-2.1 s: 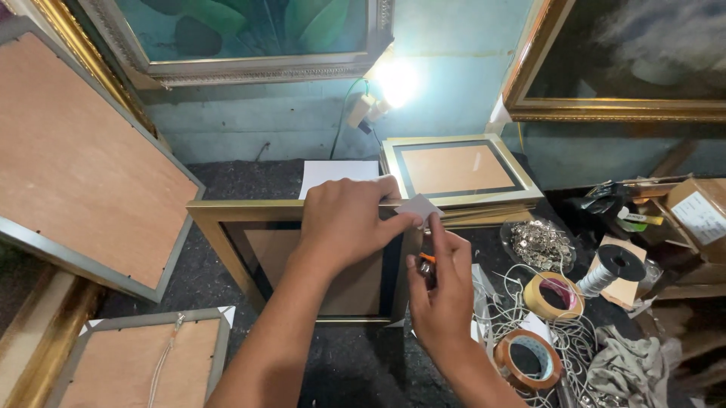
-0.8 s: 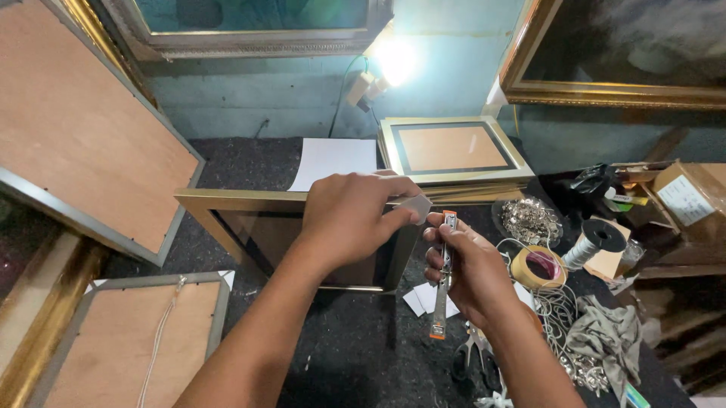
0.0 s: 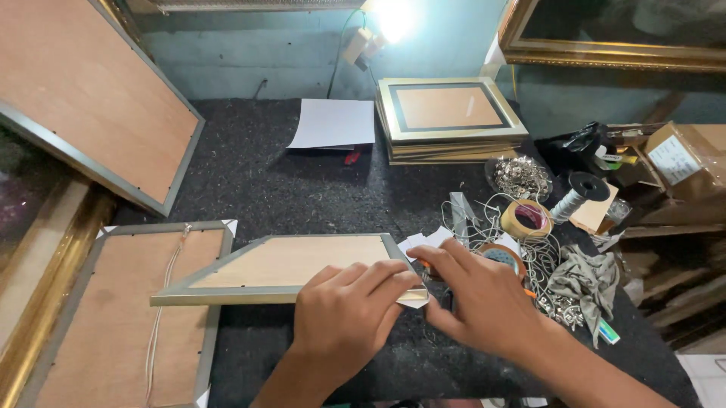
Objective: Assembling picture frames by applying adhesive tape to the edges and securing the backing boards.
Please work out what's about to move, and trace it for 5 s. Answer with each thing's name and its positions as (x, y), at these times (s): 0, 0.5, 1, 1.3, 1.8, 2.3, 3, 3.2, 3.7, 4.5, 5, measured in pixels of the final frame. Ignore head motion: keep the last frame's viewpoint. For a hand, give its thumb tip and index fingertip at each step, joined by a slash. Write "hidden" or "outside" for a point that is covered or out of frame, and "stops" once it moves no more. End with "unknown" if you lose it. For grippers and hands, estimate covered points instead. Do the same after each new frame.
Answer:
gold picture frame with black mat: (289, 270) (294, 293) (292, 292) (286, 288) (278, 219) (302, 170) (306, 134) (303, 128) (306, 127) (316, 152) (312, 148)
metal stapler with orange tips: (437, 275) (435, 312) (435, 316) (446, 277) (433, 234) (436, 200) (444, 122) (439, 112) (433, 111) (432, 126) (427, 131)
small white paper corner piece: (414, 299) (414, 332) (413, 330) (409, 325) (394, 222) (393, 149) (394, 107) (394, 110) (395, 107) (400, 127) (402, 127)
left hand: (400, 296)/(415, 279) (403, 326)/(413, 310) (400, 329)/(410, 311) (392, 319)/(405, 310) (398, 227)/(399, 220) (388, 156)/(394, 124) (383, 103)/(384, 96) (381, 97)/(381, 93) (384, 94)/(384, 90) (401, 122)/(401, 115) (400, 117)/(397, 108)
right hand: (428, 299)/(411, 254) (428, 327)/(412, 284) (424, 320)/(416, 289) (436, 296)/(417, 254) (409, 247)/(430, 230) (449, 240)/(453, 233) (420, 121)/(413, 105) (414, 109)/(412, 105) (404, 101)/(408, 106) (405, 113)/(405, 105) (402, 129)/(405, 113)

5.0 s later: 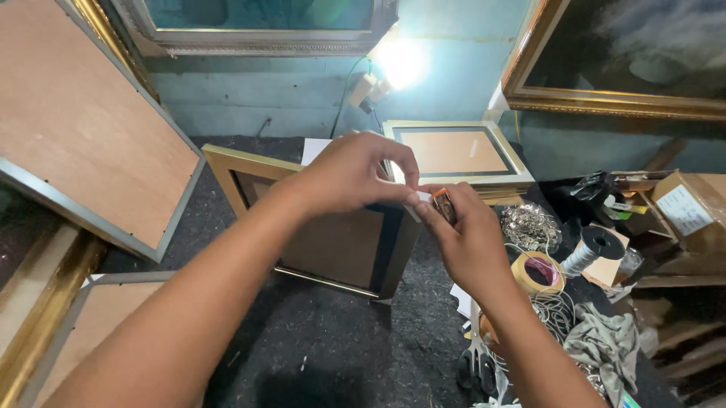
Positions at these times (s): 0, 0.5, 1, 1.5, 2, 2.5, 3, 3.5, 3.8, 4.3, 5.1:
gold picture frame with black mat: (320, 228) (299, 252) (280, 289) (260, 347) (255, 363) (257, 370) (253, 355) (338, 249) (409, 226) (380, 203) (346, 201)
metal stapler with orange tips: (444, 207) (444, 284) (449, 289) (397, 360) (383, 381) (383, 406) (418, 391) (493, 248) (565, 247) (577, 240) (457, 202)
small white paper corner piece: (417, 204) (406, 244) (399, 308) (386, 387) outside outside (376, 392) (465, 232) (543, 233) (494, 255) (417, 249)
left hand: (416, 198)/(413, 187) (400, 247)/(404, 223) (400, 316)/(396, 291) (381, 392)/(377, 374) outside/(372, 397) outside (361, 393)/(348, 395) (283, 245)/(201, 223) (378, 220)/(331, 186) (411, 197)/(404, 157) (412, 185)/(388, 172)
right hand: (416, 204)/(419, 186) (430, 247)/(410, 222) (434, 271)/(445, 294) (393, 391)/(373, 340) outside/(366, 363) outside/(363, 385) (377, 405)/(379, 358) (467, 238)/(465, 221) (541, 238)/(544, 218) (546, 232)/(564, 206) (437, 196)/(439, 192)

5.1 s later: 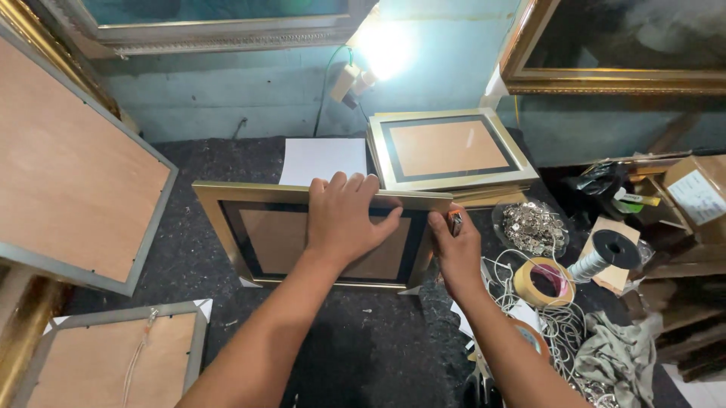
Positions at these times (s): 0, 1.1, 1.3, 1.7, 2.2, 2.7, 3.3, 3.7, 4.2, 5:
gold picture frame with black mat: (323, 237) (319, 263) (318, 271) (323, 270) (326, 262) (324, 259) (324, 261) (321, 258) (324, 249) (318, 259)
metal stapler with orange tips: (455, 222) (459, 318) (460, 307) (506, 271) (512, 328) (485, 266) (457, 293) (455, 293) (443, 279) (460, 305)
small white paper corner piece: (410, 290) (414, 310) (417, 317) (420, 316) (420, 323) (419, 317) (417, 320) stops
small white paper corner piece: hidden hidden hidden hidden (487, 274) (444, 240) (444, 244) (443, 240) (445, 228) (443, 244)
left hand: (400, 213)/(372, 198) (399, 249)/(373, 229) (399, 258)/(373, 238) (406, 256)/(375, 236) (410, 252)/(384, 229) (426, 278)/(442, 234) (440, 260)/(441, 237) (435, 242)/(438, 231) (440, 230)/(441, 223) (444, 246)/(447, 235)
right hand: (431, 216)/(434, 210) (464, 316)/(461, 318) (469, 308)/(465, 308) (490, 276)/(491, 269) (503, 278)/(505, 268) (456, 250)/(462, 242) (441, 256)/(457, 251) (441, 250)/(460, 246) (429, 275)/(460, 236) (459, 270)/(457, 248)

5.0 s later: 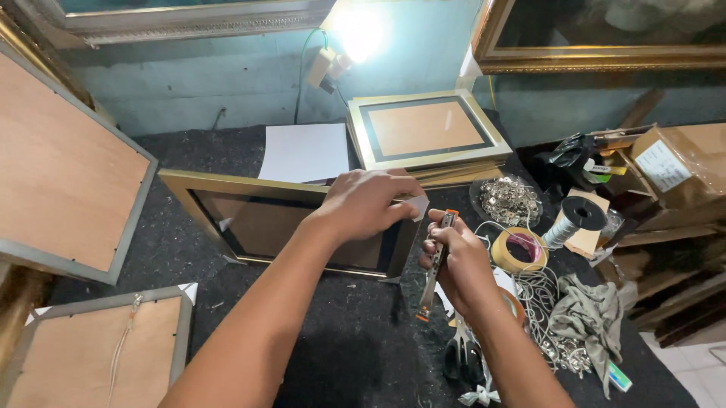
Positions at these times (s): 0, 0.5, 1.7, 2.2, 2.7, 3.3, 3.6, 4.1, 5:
gold picture frame with black mat: (297, 227) (284, 254) (274, 334) (271, 325) (264, 278) (284, 237) (286, 231) (300, 230) (293, 242)
metal stapler with orange tips: (437, 266) (459, 306) (423, 355) (419, 345) (458, 326) (454, 239) (452, 247) stops
small white paper corner piece: (390, 279) hidden hidden hidden hidden (380, 290) (380, 295) (379, 301) (377, 310)
small white paper corner piece: (416, 206) (415, 256) (406, 377) (406, 365) (400, 298) (409, 235) (407, 233) (412, 234) (411, 240)
left hand: (417, 208)/(420, 199) (416, 265)/(415, 250) (396, 381)/(405, 363) (396, 368)/(397, 351) (398, 303)/(395, 290) (405, 234)/(397, 229) (404, 229)/(399, 221) (420, 230)/(419, 219) (413, 210)/(404, 220)
right hand: (434, 232)/(432, 214) (452, 251)/(458, 266) (416, 378)/(408, 334) (417, 367)/(405, 332) (448, 288)/(445, 305) (426, 234)/(424, 224) (419, 221)/(420, 222) (421, 220)/(422, 232) (422, 233)/(433, 217)

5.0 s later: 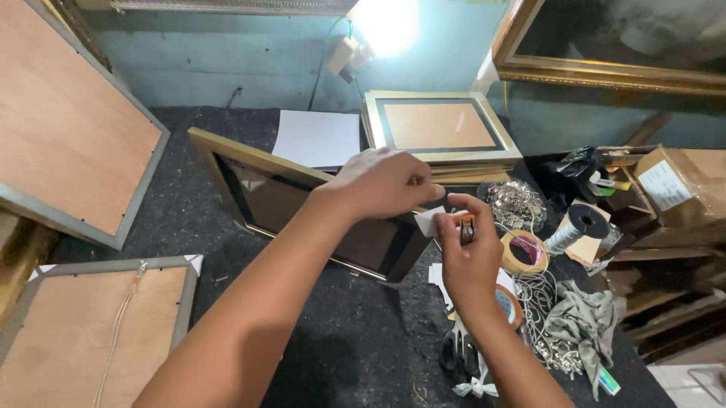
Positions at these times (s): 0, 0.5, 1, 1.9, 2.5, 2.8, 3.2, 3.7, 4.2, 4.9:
gold picture frame with black mat: (315, 212) (317, 202) (318, 200) (317, 209) (291, 244) (276, 268) (268, 271) (272, 265) (279, 240) (334, 200)
metal stapler with orange tips: (466, 230) (454, 237) (448, 233) (463, 235) (468, 311) (426, 294) (405, 308) (399, 306) (423, 283) (460, 269)
small white paper corner piece: (429, 221) (429, 208) (430, 207) (430, 223) (411, 286) (398, 318) (393, 328) (392, 325) (398, 288) (457, 219)
left hand: (436, 190)/(424, 200) (428, 214)/(411, 196) (427, 213)/(416, 196) (423, 222)/(425, 213) (405, 286)/(413, 272) (388, 322)/(397, 306) (385, 333)/(391, 318) (386, 327)/(391, 313) (390, 292)/(384, 272) (351, 174)/(320, 140)
right hand: (440, 216)/(452, 201) (427, 230)/(432, 211) (420, 224)/(443, 204) (426, 229)/(430, 213) (458, 252)/(458, 279) (406, 332)/(409, 277) (391, 335)/(388, 289) (389, 328)/(388, 293) (391, 296)/(396, 261) (473, 208)/(454, 210)

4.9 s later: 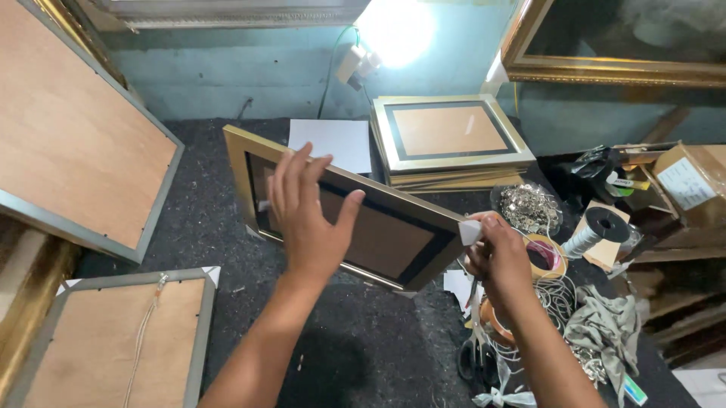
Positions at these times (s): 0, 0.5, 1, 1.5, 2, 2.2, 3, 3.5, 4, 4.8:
gold picture frame with black mat: (346, 218) (396, 219) (353, 200) (332, 203) (326, 199) (326, 198) (328, 195) (328, 195) (325, 193) (331, 196)
metal stapler with orange tips: (474, 283) (535, 277) (514, 272) (496, 267) (470, 271) (487, 261) (492, 259) (515, 258) (530, 279) (553, 237)
small white paper corner piece: (405, 294) (412, 300) (312, 285) hidden hidden hidden hidden hidden hidden hidden
small white paper corner piece: (470, 232) (538, 258) (461, 275) (403, 270) (400, 263) (397, 263) (402, 260) (404, 260) (409, 262) (410, 263)
left hand: (362, 193)/(331, 160) (341, 146)/(317, 139) (415, 127)/(348, 128) (403, 178)/(364, 151) (391, 175)/(364, 147) (390, 173)/(366, 150) (394, 170)/(365, 145) (391, 172)/(364, 145) (390, 172)/(362, 145) (401, 168)/(371, 154)
right hand: (486, 221)/(467, 224) (558, 244)/(537, 246) (555, 264)/(531, 252) (480, 268)/(480, 258) (463, 295)/(463, 267) (473, 271)/(478, 256) (483, 265)/(486, 263) (502, 256)/(504, 259) (521, 291)/(524, 286) (528, 244)/(526, 250)

